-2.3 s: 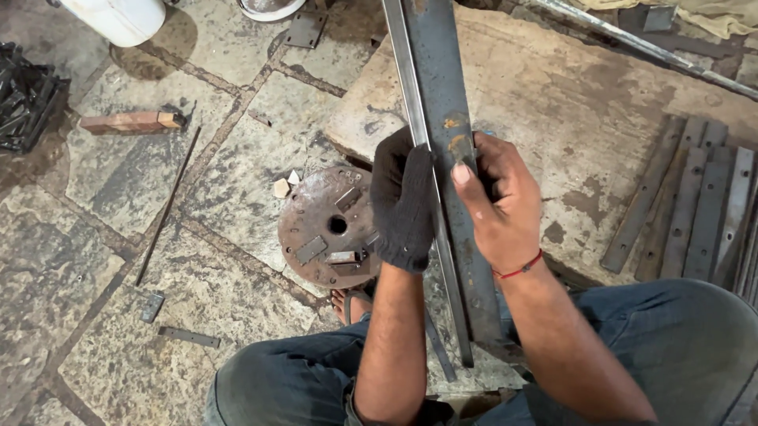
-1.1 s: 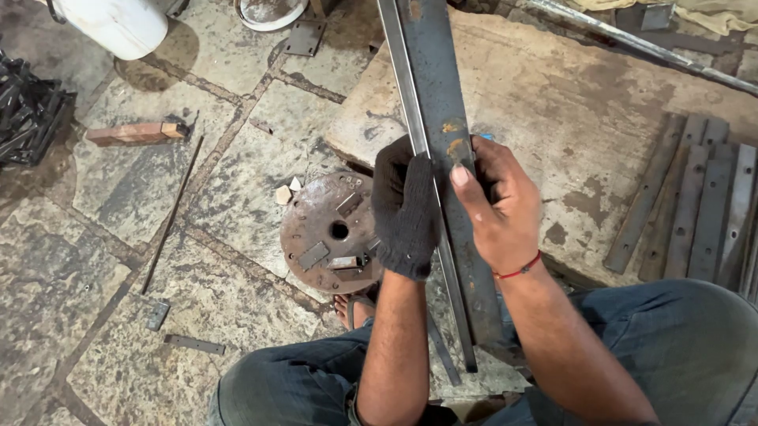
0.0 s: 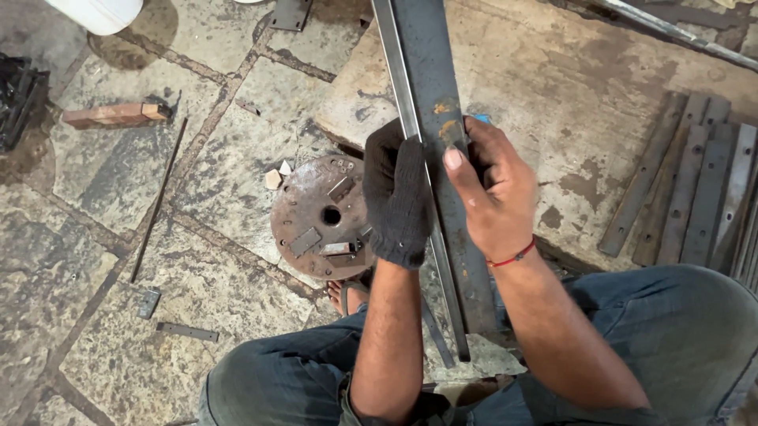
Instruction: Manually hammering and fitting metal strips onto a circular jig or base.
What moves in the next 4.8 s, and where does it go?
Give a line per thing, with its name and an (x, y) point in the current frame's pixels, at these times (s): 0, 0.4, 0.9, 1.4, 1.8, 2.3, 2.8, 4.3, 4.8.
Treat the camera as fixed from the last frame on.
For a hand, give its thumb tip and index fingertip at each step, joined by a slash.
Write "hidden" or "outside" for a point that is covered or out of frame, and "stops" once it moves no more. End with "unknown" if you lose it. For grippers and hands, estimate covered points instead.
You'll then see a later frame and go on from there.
flat steel strip with holes: (444, 136) (444, 137) (446, 139) (469, 147) (443, 144) stops
narrow steel straightedge bar: (419, 156) (420, 156) (415, 160) (407, 161) (413, 159) (419, 157) (429, 151) (439, 152) (442, 154)
right hand: (451, 154)/(459, 123) (452, 154)/(459, 121) (449, 161)/(457, 121) (473, 143)/(479, 106) (444, 160)/(458, 120) stops

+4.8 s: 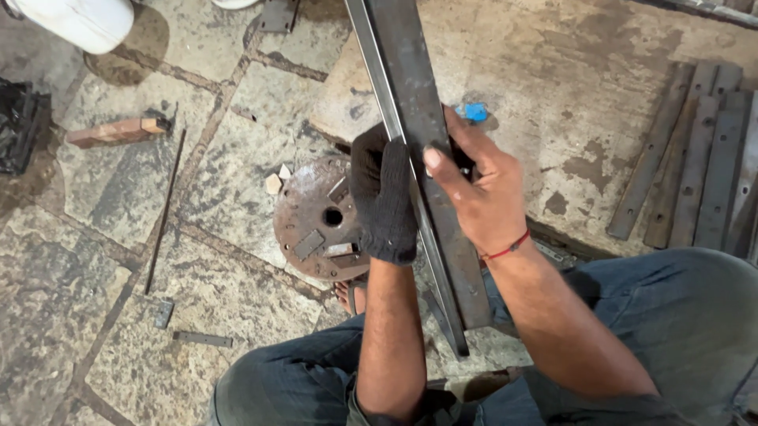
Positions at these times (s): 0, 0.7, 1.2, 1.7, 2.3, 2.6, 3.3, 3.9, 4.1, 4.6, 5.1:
flat steel strip with holes: (429, 136) (429, 145) (427, 146) (431, 148) (433, 158) (427, 165) (443, 221) (396, 198) (390, 225) (378, 225) (380, 224)
narrow steel straightedge bar: (405, 160) (405, 164) (400, 167) (400, 178) (431, 284) (444, 292) stops
blue-headed hammer: (471, 115) (471, 115) (471, 115) (471, 115) (471, 115) (471, 115) (471, 115) (471, 115) (450, 175) (462, 171) (314, 207)
left hand: (398, 144)/(397, 131) (399, 145)/(397, 133) (397, 146)/(398, 134) (398, 151)/(399, 140) (438, 279)/(429, 283) (424, 260)/(418, 263) (409, 210)/(398, 193) (427, 250)/(422, 256) (419, 263)/(415, 267) (419, 265)/(419, 270) (421, 267)/(428, 282)
right hand: (429, 154)/(440, 110) (427, 155)/(443, 111) (427, 157)/(442, 114) (430, 158)/(443, 117) (431, 167)/(445, 130) (432, 173)/(440, 142) (427, 219)/(417, 211) (440, 191)/(437, 174) (477, 202)/(495, 181) (493, 199)/(518, 188) (401, 229)/(418, 242)

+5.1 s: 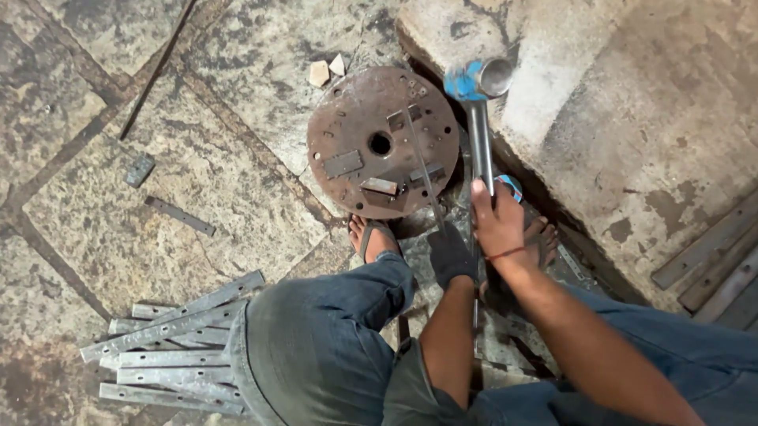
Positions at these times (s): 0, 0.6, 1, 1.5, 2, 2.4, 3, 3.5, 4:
flat steel strip with holes: (420, 160) (426, 144) (428, 154) (437, 154) (423, 113) (426, 132) (431, 155) (413, 115) (431, 154)
blue-headed hammer: (480, 136) (459, 157) (459, 148) (458, 127) (458, 120) (445, 109) (450, 119) (409, 112) (426, 90)
left hand: (450, 224)/(446, 239) (449, 206)/(451, 227) (451, 205)/(454, 226) (410, 243)/(416, 257) (408, 259)/(415, 272) (409, 260)/(416, 272) (409, 264)/(416, 274) (458, 198)/(463, 212) (468, 205)/(466, 217)
right hand: (476, 184)/(477, 201) (466, 209)/(480, 216) (472, 202)/(479, 216) (475, 190)/(481, 198) (475, 184)/(486, 192) (470, 182)/(478, 190) (471, 186)/(478, 194) (454, 182)/(461, 194) (472, 164)/(474, 184)

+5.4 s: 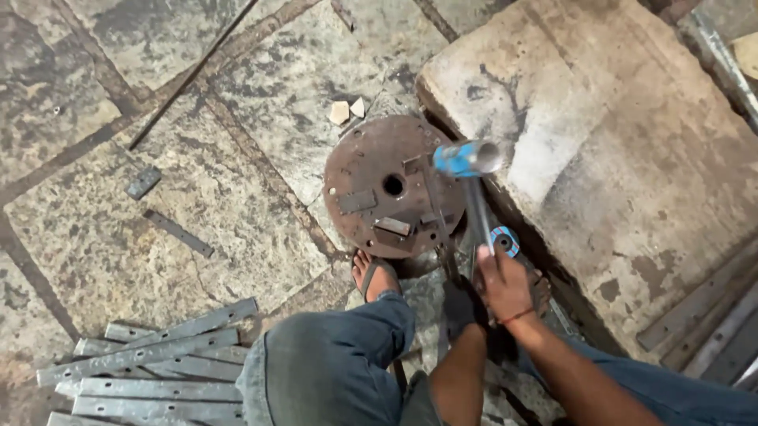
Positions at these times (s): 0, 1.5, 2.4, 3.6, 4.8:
flat steel strip with holes: (437, 211) (424, 219) (428, 200) (609, 190) (733, 286)
blue-headed hammer: (474, 199) (462, 191) (556, 213) (629, 199) (629, 199)
left hand: (450, 272)/(473, 282) (458, 243)/(452, 257) (452, 253)/(442, 261) (456, 305)/(452, 298) (665, 268)/(672, 213)
right hand: (484, 251)/(482, 271) (472, 239)/(475, 261) (540, 236)/(554, 245) (572, 235)/(573, 219) (731, 333)/(705, 269)

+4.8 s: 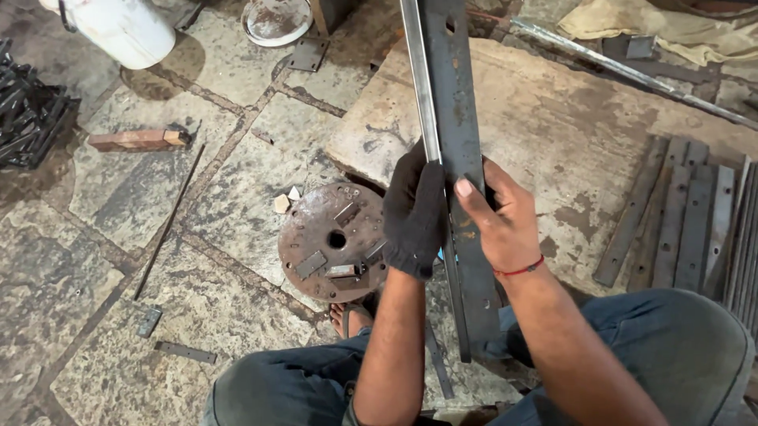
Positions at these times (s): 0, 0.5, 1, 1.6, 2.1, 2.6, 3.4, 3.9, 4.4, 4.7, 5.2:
flat steel strip with holes: (459, 160) (459, 156) (456, 156) (478, 203) (451, 182) (447, 168) (460, 183) (485, 182) (457, 187) stops
narrow steel straightedge bar: (436, 178) (435, 172) (431, 171) (437, 206) (420, 191) (433, 180) (442, 193) stops
left hand: (434, 169)/(431, 140) (431, 162)/(428, 138) (427, 158)/(424, 136) (426, 169)/(426, 128) (414, 170)/(414, 143) (428, 177)/(431, 172) (437, 182)/(438, 171) (427, 177)/(430, 167) (429, 181)/(433, 173) stops
right hand: (461, 183)/(456, 160) (459, 176)/(455, 151) (456, 174)/(451, 158) (471, 214)/(465, 174) (449, 197)/(450, 185) (449, 182)/(449, 175) (461, 191)/(458, 188) (490, 183)/(478, 171) (461, 199)/(465, 186) (460, 195)/(462, 182) (462, 193)/(465, 178)

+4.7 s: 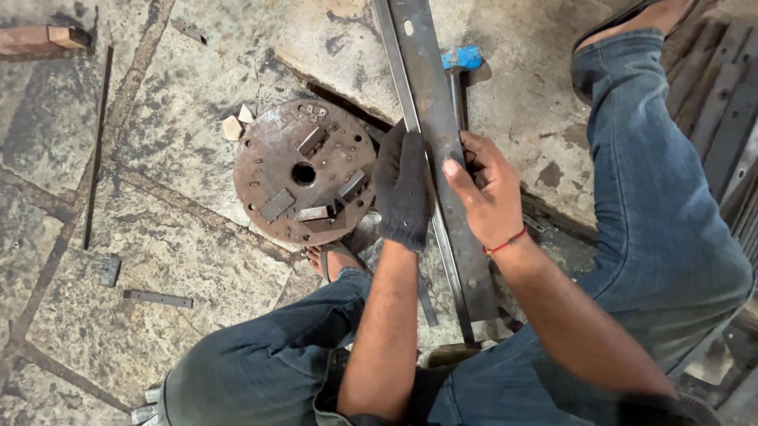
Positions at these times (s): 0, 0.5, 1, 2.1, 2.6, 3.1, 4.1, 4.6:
flat steel strip with holes: (444, 144) (446, 144) (450, 142) (444, 146) (444, 150) (449, 150) (442, 170) (449, 170)
narrow steel straightedge bar: (418, 151) (421, 152) (424, 153) (421, 156) (420, 160) (425, 158) (419, 183) (411, 239)
left hand: (414, 138)/(413, 119) (416, 136)/(416, 119) (420, 140)/(421, 123) (414, 142)/(416, 126) (413, 143)/(413, 126) (417, 142)/(418, 126) (413, 157)/(413, 143) (412, 219)/(404, 224)
right hand: (448, 164)/(452, 138) (451, 161)/(455, 133) (452, 159)/(457, 131) (449, 162)/(454, 132) (449, 164)/(457, 133) (454, 162)/(460, 133) (445, 175)/(452, 145) (452, 183)/(461, 160)

